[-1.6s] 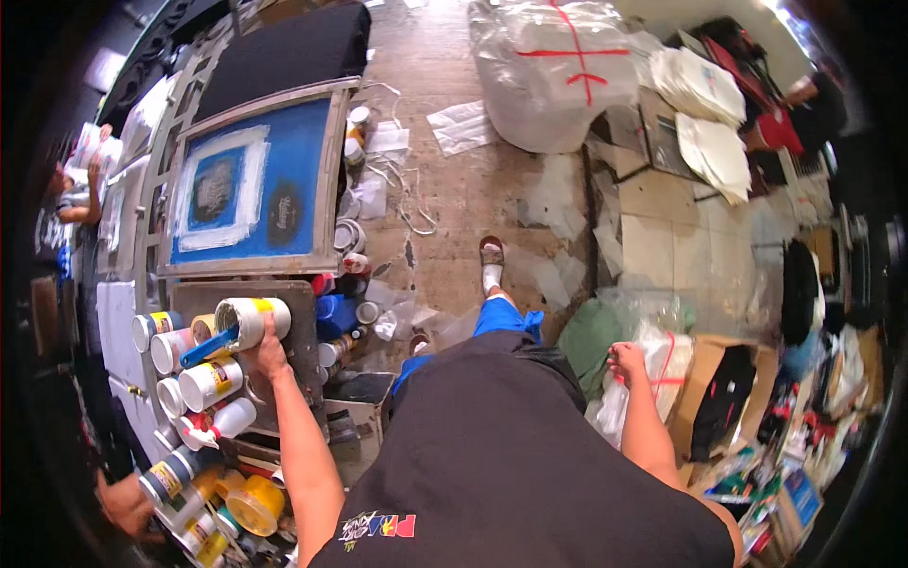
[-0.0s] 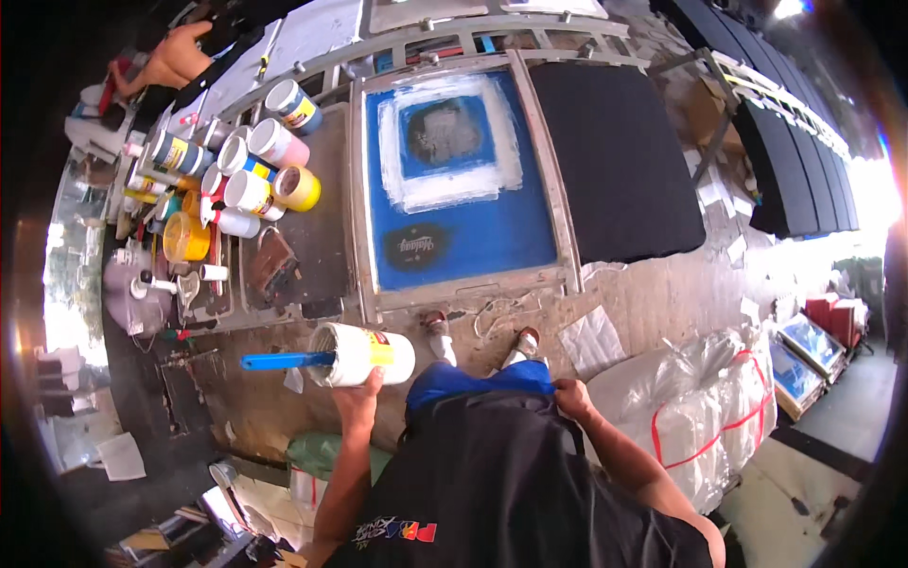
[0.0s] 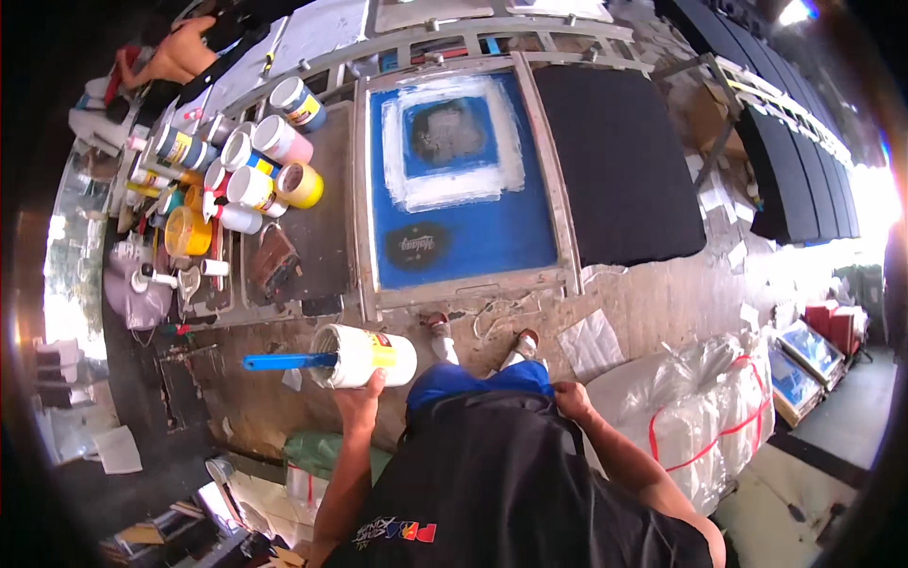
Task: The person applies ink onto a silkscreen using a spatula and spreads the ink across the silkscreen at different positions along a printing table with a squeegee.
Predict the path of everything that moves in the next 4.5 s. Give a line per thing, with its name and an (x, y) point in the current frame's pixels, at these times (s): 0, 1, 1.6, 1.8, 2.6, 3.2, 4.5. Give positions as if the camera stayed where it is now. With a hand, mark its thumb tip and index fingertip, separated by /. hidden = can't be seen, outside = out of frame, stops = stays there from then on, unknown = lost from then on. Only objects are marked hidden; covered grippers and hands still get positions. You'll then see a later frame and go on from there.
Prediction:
white ink tub with yellow label: (365, 356) (347, 386) (349, 385) (350, 378) (363, 374) (510, 336) (612, 208)
blue spatula: (295, 361) (295, 391) (296, 389) (297, 381) (322, 369) (474, 307) (552, 266)
left hand: (377, 370)/(352, 345) (371, 399)/(342, 376) (370, 400)/(344, 378) (371, 396)/(345, 373) (390, 388)/(363, 359) (497, 390)/(491, 324) (515, 286)/(468, 291)
right hand: (550, 392)/(549, 390) (528, 392)/(519, 376) (525, 386)/(516, 374) (529, 385)/(520, 372) (550, 353)/(546, 339) (500, 379)/(508, 311) (605, 210)/(664, 144)

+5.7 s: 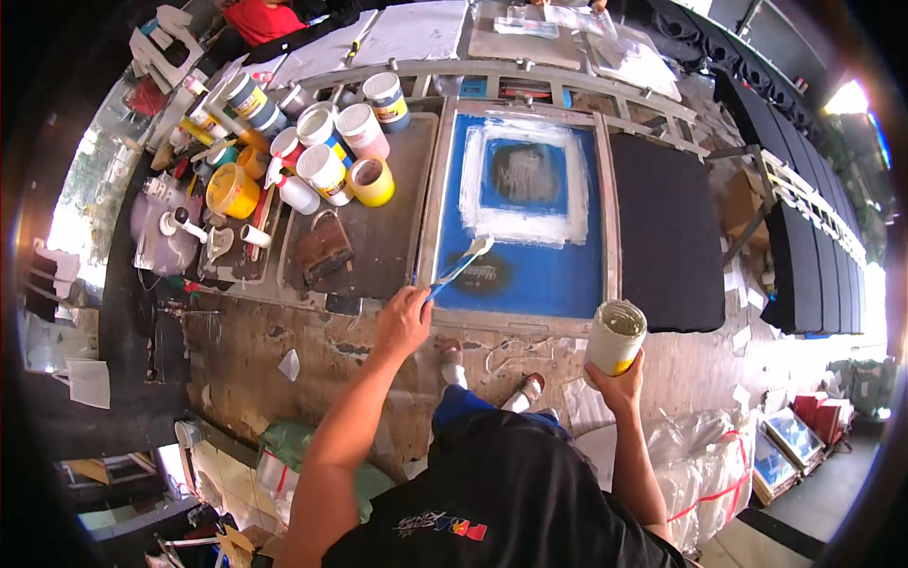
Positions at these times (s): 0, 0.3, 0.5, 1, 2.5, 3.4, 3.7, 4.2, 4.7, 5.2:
white ink tub with yellow label: (616, 338) (614, 342) (617, 343) (630, 343) (627, 347) (636, 327) (640, 349) (578, 321) (417, 260) (376, 232)
blue spatula: (457, 268) (449, 272) (450, 285) (455, 285) (670, 420) (460, 282) (489, 301) (418, 263) (357, 218) (326, 197)
left hand: (430, 303)/(429, 290) (427, 312)/(424, 300) (438, 325)/(433, 313) (446, 330)/(442, 315) (571, 357)/(566, 338) (430, 310)/(424, 303) (463, 326)/(457, 318) (357, 284)/(356, 271) (299, 211)/(296, 188) (307, 274)/(296, 264)
right hand: (590, 366)/(629, 338) (588, 373)/(626, 342) (591, 373)/(627, 343) (604, 372)/(637, 344) (606, 351)/(653, 307) (615, 355)/(654, 313) (615, 375)/(653, 336) (567, 352)/(599, 304) (412, 306)/(439, 258) (380, 269)/(409, 229)

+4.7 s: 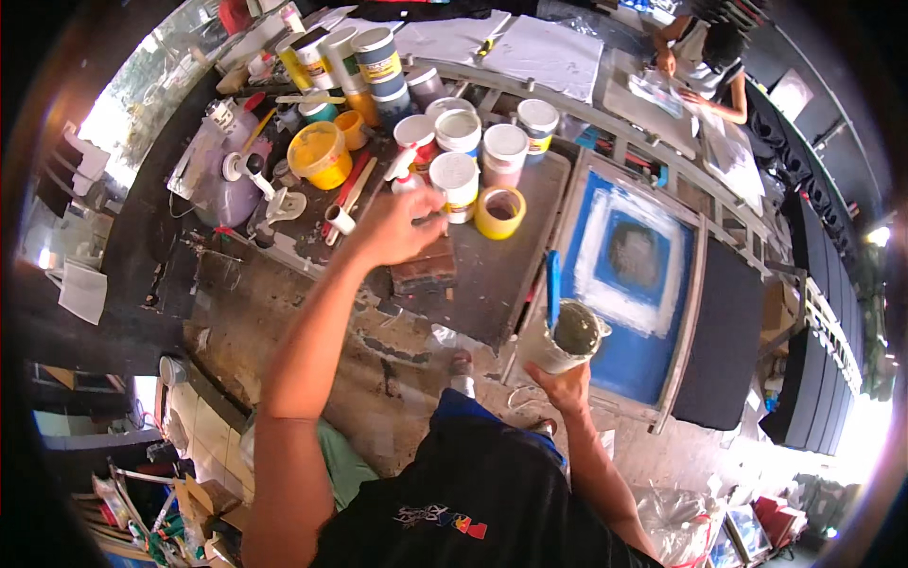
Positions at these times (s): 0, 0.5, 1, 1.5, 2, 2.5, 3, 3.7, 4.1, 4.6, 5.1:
white ink tub with yellow label: (565, 337) (506, 278) (463, 249) stops
blue spatula: (553, 295) (478, 229) (444, 213) stops
wooden squeegee: (424, 266) (409, 262) (332, 303) (507, 369) (598, 451) (618, 466) (644, 467) (664, 453) (661, 447) (673, 428) (673, 426)
left hand: (447, 236)/(443, 203) (399, 286)/(387, 269) (319, 310)/(329, 304) (476, 371)/(487, 348) (586, 472)/(586, 437) (601, 479)/(609, 451) (624, 503)/(634, 487) (458, 398)/(457, 391) (432, 436)/(426, 429) (463, 495)/(457, 494) (459, 495)/(455, 495)
right hand: (528, 367)/(563, 327) (488, 310)/(525, 278) (483, 296)/(503, 274) (586, 363)/(578, 359) (658, 465)/(650, 462) (672, 477)/(667, 474) (642, 487)/(640, 463) (684, 451)/(673, 441) (682, 444)/(672, 435) (692, 423)/(683, 416) (692, 421)/(683, 415)

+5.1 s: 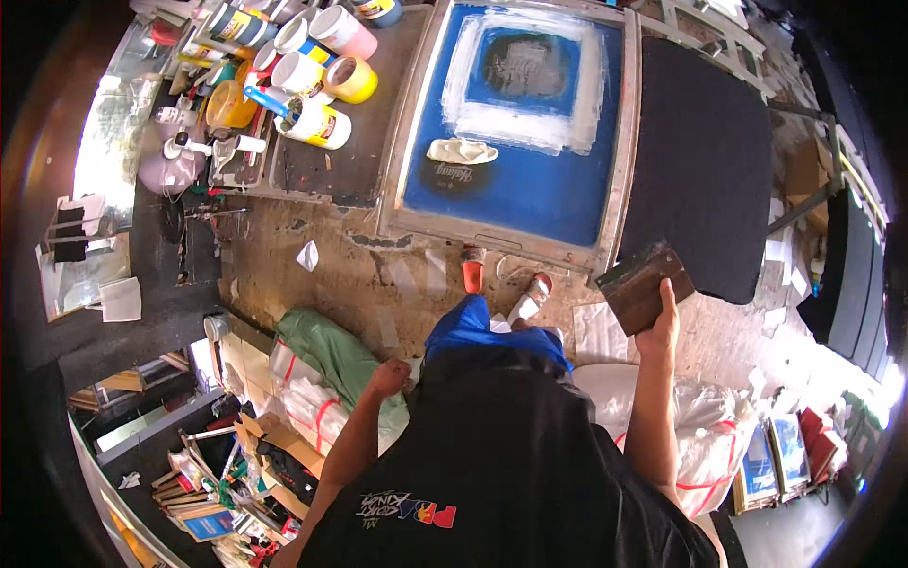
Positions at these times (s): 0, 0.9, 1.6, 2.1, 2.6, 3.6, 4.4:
left hand: (408, 371)/(409, 372) (421, 363)/(420, 365) (426, 373)/(422, 379) (425, 386)/(428, 382) (424, 386)/(427, 381) (411, 378)/(409, 376) (419, 350)/(418, 349)

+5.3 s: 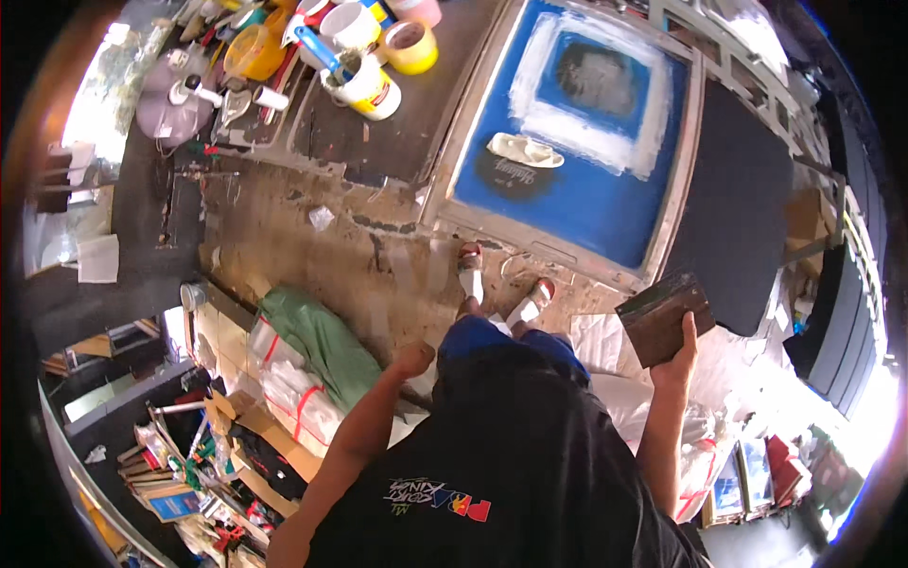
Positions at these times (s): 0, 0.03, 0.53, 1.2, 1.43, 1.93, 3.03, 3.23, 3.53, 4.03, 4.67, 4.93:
wooden squeegee: (664, 319) (662, 312) (644, 281) (650, 299) (643, 297) (667, 273) (521, 171) (505, 203) (529, 163) (518, 190) (511, 197) (528, 165)
left hand: (428, 364)/(427, 363) (427, 364)/(426, 364) (403, 348)/(401, 347) (420, 233)/(425, 236) (422, 232)/(429, 238) (465, 230)/(476, 236) (480, 238)/(491, 243) stops
right hand: (691, 314)/(676, 301) (689, 312)/(675, 299) (666, 281)/(655, 269) (675, 297)/(662, 287) (670, 294)/(658, 286) (686, 279)/(674, 263) (527, 188)/(520, 161) (516, 217)/(510, 191) (538, 181)/(535, 165) (527, 213)/(520, 184) (524, 214)/(518, 193) (533, 184)/(528, 168)

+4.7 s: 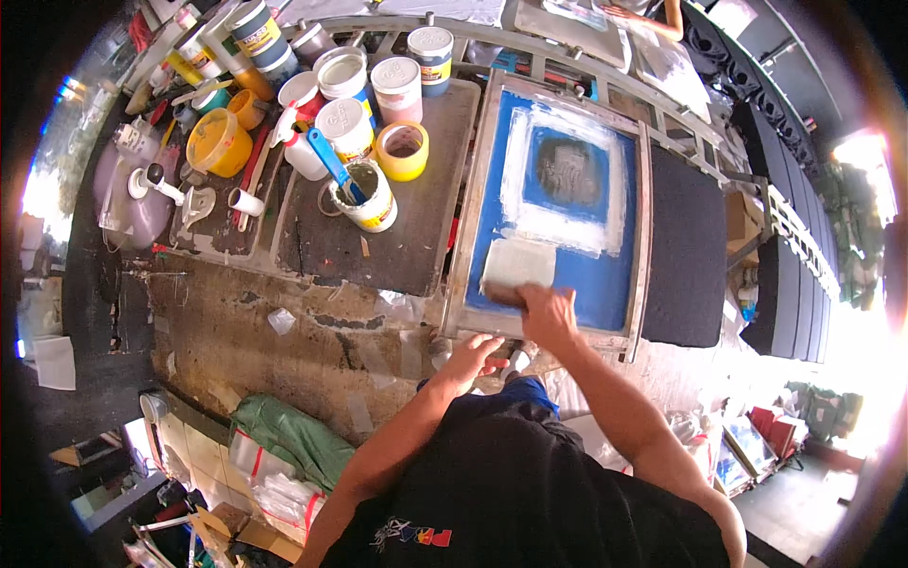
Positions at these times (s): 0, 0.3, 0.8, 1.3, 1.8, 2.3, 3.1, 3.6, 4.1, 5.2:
wooden squeegee: (515, 295) (525, 263) (542, 253) (521, 272) (615, 299) (640, 311) (685, 489) (724, 403) (721, 338) (727, 327)
blue silkscreen frame: (556, 209) (556, 209) (556, 209) (556, 209) (556, 209) (569, 218) (705, 389) (711, 308) (695, 264) (692, 258)
left hand: (500, 340)/(500, 340) (498, 338)/(501, 339) (439, 325)/(446, 328) (443, 321)/(452, 325) (445, 307)/(450, 319) (445, 289)/(433, 287) (636, 368)/(610, 363) (620, 342)/(609, 336) (612, 323)/(587, 332) (647, 361)/(639, 364)
right hand: (529, 309)/(521, 291) (532, 280)/(525, 265) (551, 268)/(549, 250) (530, 298)/(522, 272) (619, 298)/(620, 292) (655, 308)/(646, 304) (700, 496)/(693, 481) (738, 405)/(728, 396) (734, 338)/(724, 333) (735, 327)/(726, 319)

